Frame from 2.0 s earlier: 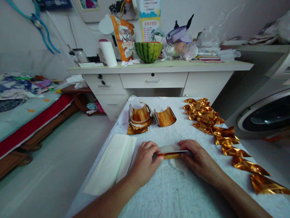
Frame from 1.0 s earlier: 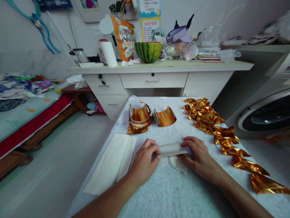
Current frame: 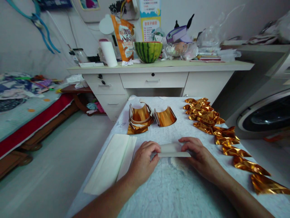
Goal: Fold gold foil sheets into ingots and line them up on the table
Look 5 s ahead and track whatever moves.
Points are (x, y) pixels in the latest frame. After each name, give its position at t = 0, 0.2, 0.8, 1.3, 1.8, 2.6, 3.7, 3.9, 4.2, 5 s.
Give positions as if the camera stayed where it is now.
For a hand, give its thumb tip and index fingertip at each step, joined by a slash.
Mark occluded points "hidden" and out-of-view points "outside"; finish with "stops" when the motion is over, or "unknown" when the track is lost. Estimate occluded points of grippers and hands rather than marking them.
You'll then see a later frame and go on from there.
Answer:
gold foil sheet with white backing: (174, 151) (174, 150) (172, 155) (173, 160) (173, 161) (172, 157) (169, 153) (168, 154) stops
left hand: (157, 156)/(160, 155) (157, 154)/(160, 154) (159, 156)/(160, 159) (153, 165)/(163, 165) (154, 167)/(162, 167) (159, 158)/(159, 160) (156, 157)/(156, 160) (154, 158)/(155, 161) stops
right hand: (186, 155)/(182, 154) (186, 152)/(181, 152) (184, 156)/(182, 159) (186, 165)/(183, 164) (186, 167)/(184, 164) (184, 158)/(183, 160) (182, 157)/(183, 149) (181, 157)/(182, 150) (181, 157)/(181, 151) (179, 155)/(180, 153)

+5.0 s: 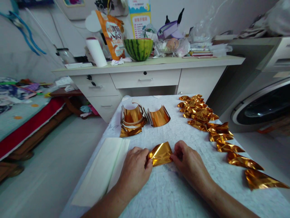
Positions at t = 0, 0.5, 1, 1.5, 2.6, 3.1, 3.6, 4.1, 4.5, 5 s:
left hand: (148, 159)/(149, 164) (149, 157)/(147, 162) (148, 157)/(148, 162) (148, 158)/(147, 161) (148, 158)/(147, 149) (147, 156)/(148, 151) (147, 154)/(147, 155) (157, 165)/(159, 166) (156, 182)/(159, 164) (163, 198)/(156, 170)
right hand: (173, 155)/(175, 153) (174, 155)/(175, 154) (174, 155)/(175, 154) (173, 155)/(170, 156) (168, 162)/(158, 156) (168, 162)/(159, 156) (169, 161)/(160, 158) (168, 163)/(161, 162) (167, 159)/(161, 159) (166, 158)/(163, 158)

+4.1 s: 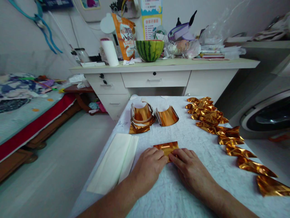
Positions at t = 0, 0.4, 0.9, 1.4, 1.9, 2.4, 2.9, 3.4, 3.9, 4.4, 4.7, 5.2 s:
gold foil sheet with white backing: (166, 151) (166, 153) (166, 153) (166, 153) (166, 154) (167, 153) (168, 152) (169, 149) (176, 157) (176, 161) (177, 165) (176, 168)
left hand: (165, 162)/(167, 164) (164, 180)/(166, 162) (171, 195)/(164, 168) (166, 187)/(163, 163) (165, 186)/(162, 165) (161, 171)/(165, 161) (163, 166)/(166, 162) (162, 155)/(164, 158) (170, 162)/(166, 168) (173, 164)/(171, 164) (175, 166)/(175, 165) (175, 166)/(172, 168)
right hand: (175, 162)/(168, 160) (175, 158)/(169, 158) (174, 157)/(171, 156) (164, 159)/(169, 154) (176, 156)/(175, 151) (186, 155)/(183, 152) (183, 159)/(173, 150) (180, 153)/(174, 153) (187, 146)/(186, 151) (179, 159)/(180, 156) (178, 160)/(182, 164) (179, 161)/(182, 167)

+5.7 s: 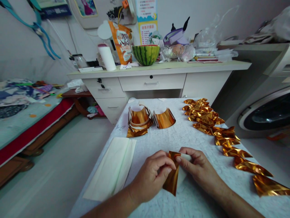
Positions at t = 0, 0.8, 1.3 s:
gold foil sheet with white backing: (174, 172) (167, 157) (167, 162)
left hand: (170, 169)/(176, 173) (166, 156)/(165, 145) (163, 167)/(168, 156)
right hand: (175, 159)/(179, 166) (183, 163)/(169, 155) (187, 172)/(172, 169)

